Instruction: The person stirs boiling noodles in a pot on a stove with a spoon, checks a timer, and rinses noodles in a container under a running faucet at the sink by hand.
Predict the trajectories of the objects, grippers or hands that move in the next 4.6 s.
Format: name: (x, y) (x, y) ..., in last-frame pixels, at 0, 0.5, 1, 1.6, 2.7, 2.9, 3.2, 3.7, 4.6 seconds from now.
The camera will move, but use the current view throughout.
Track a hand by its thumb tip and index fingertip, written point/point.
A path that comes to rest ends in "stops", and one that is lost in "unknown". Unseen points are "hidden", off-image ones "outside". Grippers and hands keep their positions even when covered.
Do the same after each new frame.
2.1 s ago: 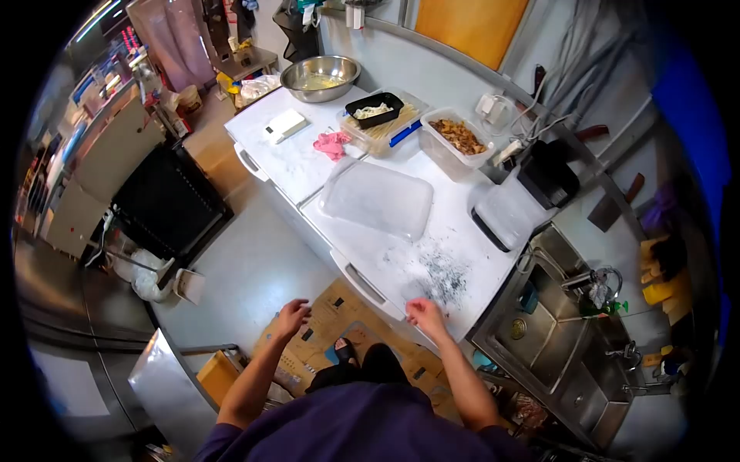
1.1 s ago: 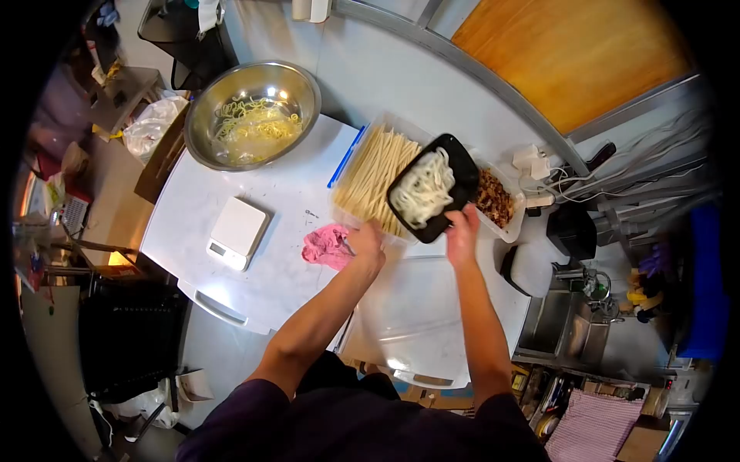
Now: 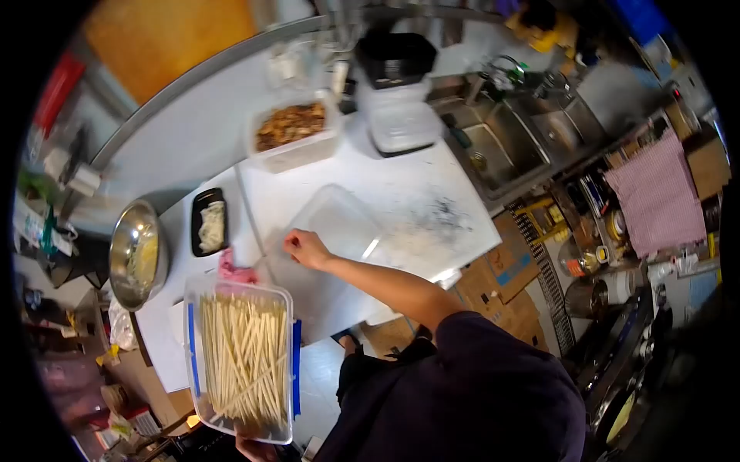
clear noodle box with blue clips: (242, 358) (438, 233) (441, 199) stops
large empty steel basin: hidden hidden (669, 68) (655, 48) (685, 124) (680, 130) hidden hidden (539, 133)
turquoise plastic colander bowl: hidden hidden (668, 52) (668, 52) (666, 53) (664, 47) hidden hidden (589, 116)
left hand: (238, 426)/(241, 410) (401, 289)/(403, 294) (517, 152)/(509, 143) (649, 108)/(652, 107) (667, 53)/(663, 47) (664, 46)/(659, 41) unknown
right hand: (286, 244)/(290, 244) (557, 308)/(555, 313) (618, 196)/(617, 198) (664, 47)/(662, 42) (691, 144)/(692, 143) (688, 151)/(689, 151) unknown

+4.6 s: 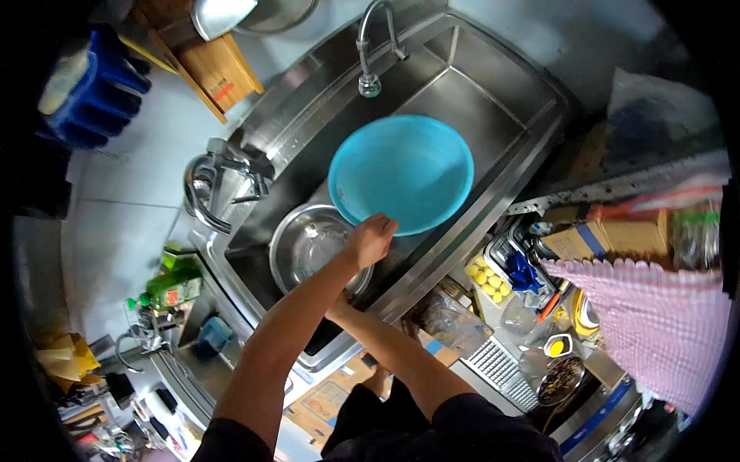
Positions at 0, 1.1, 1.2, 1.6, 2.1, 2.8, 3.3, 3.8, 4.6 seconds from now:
large empty steel basin: (317, 251) (329, 260) (329, 260) (329, 260) (329, 260) hidden hidden hidden hidden
turquoise plastic colander bowl: (401, 174) (377, 180) (382, 179) (366, 191) (331, 320) hidden hidden hidden hidden
left hand: (385, 238)/(390, 231) (305, 413)/(307, 410) (304, 426)/(305, 423) (321, 448)/(319, 444) outside/(327, 461) outside outside outside outside
right hand: (309, 295)/(310, 284) (369, 232)/(370, 221) (386, 226)/(388, 219) (360, 231)/(369, 222) (347, 362)/(347, 354) outside outside outside outside

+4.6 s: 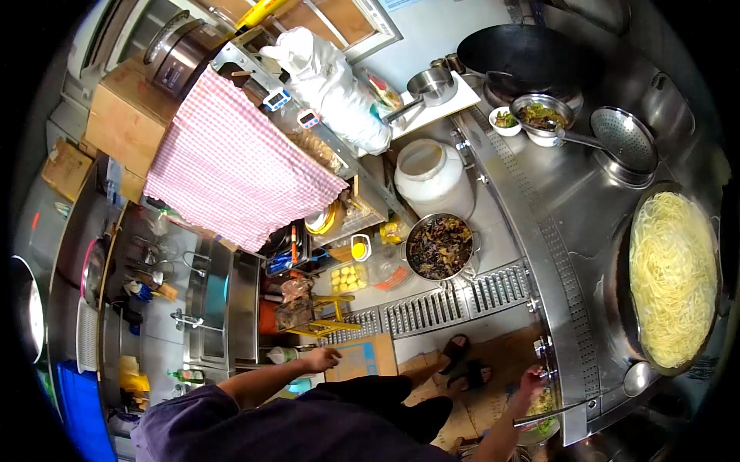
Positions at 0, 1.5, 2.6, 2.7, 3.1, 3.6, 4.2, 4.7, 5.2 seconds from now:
long-handled steel ladle: (592, 401) (606, 419) (709, 285) (701, 290) (678, 313) hidden (681, 341) (662, 334) (699, 309)
left hand: (338, 364)/(339, 358) (403, 338)/(410, 332) (374, 307)/(378, 305) (375, 308)/(380, 306) (407, 278)/(411, 276) (401, 286)/(406, 284) (380, 295)/(381, 292) (407, 272)/(411, 273) (408, 276)/(412, 274)
right hand: (549, 373)/(543, 367) (546, 449)/(536, 440) (698, 326)/(696, 328) (690, 331)/(689, 333) (661, 370)/(662, 371) unknown

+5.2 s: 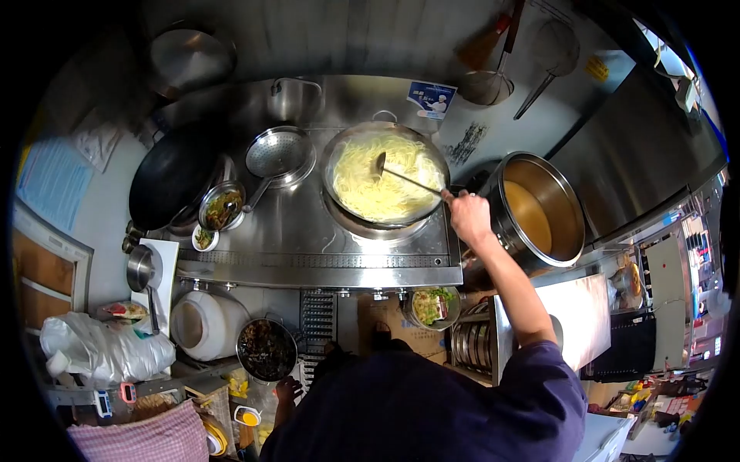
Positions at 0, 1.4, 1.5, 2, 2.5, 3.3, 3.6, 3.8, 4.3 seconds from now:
long-handled steel ladle: (412, 181) (401, 204) (408, 204) (460, 205) (444, 217) (416, 195) (402, 193) (395, 198) (407, 215)
right hand: (459, 206)/(448, 195) (432, 234)/(431, 225) (446, 233)/(441, 222) (507, 226)/(507, 216) (481, 230)/(480, 227) (433, 217)/(434, 222) (414, 213)/(417, 212) (409, 217)/(412, 215) (427, 239)/(430, 241)

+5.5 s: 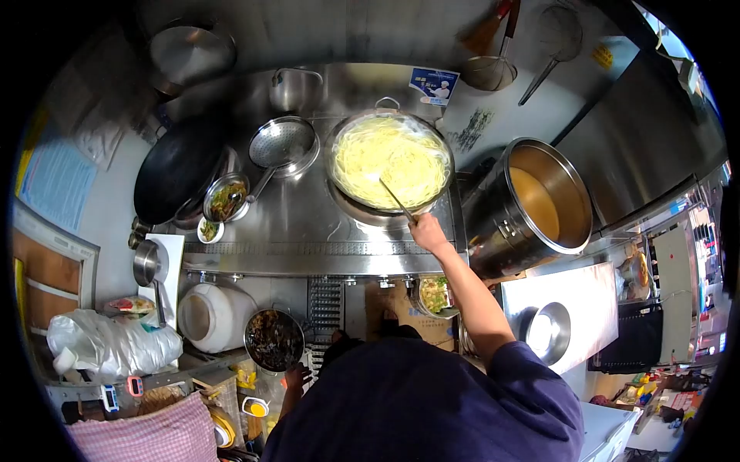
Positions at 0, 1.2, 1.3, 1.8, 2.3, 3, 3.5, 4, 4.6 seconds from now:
long-handled steel ladle: (397, 200) (439, 174) (442, 167) (427, 160) (438, 165) (439, 164) (421, 188) (423, 185) (418, 136)
left hand: (304, 365)/(305, 365) (303, 368)/(304, 365) (304, 367)/(305, 365) (302, 367)/(306, 367) (306, 367)/(308, 365) (311, 383)/(311, 385) (304, 364)/(305, 361) (304, 367)/(306, 367) (305, 377)/(307, 374)
right hand: (411, 223)/(417, 221) (482, 192)/(475, 179) (486, 184)/(477, 172) (481, 179)/(474, 182) (483, 181)/(480, 172) (452, 187)/(449, 187) (439, 217)/(437, 217) (461, 220)/(463, 210) (431, 156)/(433, 151)

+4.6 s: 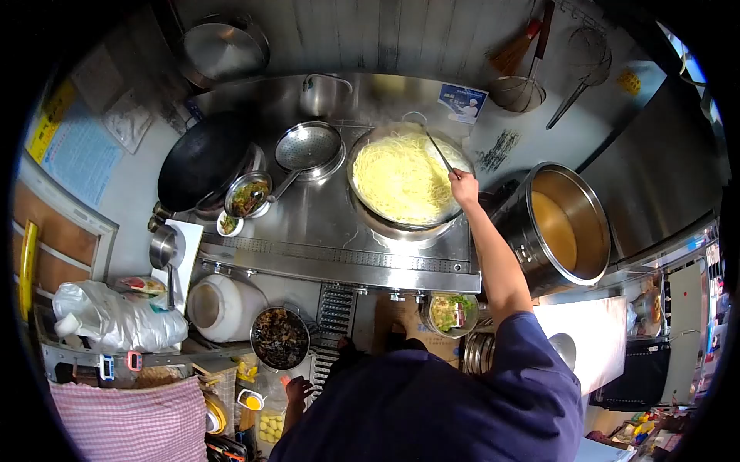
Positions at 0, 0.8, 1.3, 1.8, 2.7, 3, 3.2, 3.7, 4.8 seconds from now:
long-handled steel ladle: (439, 154) (433, 200) (473, 170) (445, 200) (441, 173) (459, 165) (444, 173) (430, 209) (440, 215)
left hand: (302, 377)/(305, 376) (305, 369)/(306, 366) (307, 372)/(308, 370) (308, 376)/(308, 376) (301, 368)/(302, 365) (307, 373)/(306, 375) (307, 377)/(306, 382) (308, 365)/(308, 360) (306, 371)/(307, 369)
right hand: (451, 174)/(453, 170) (476, 226)/(472, 217) (485, 200)/(490, 194) (445, 231)/(449, 227) (471, 212)/(472, 202) (465, 188)/(469, 185) (452, 200)/(455, 198) (446, 234)/(449, 227) (441, 235)/(444, 232)

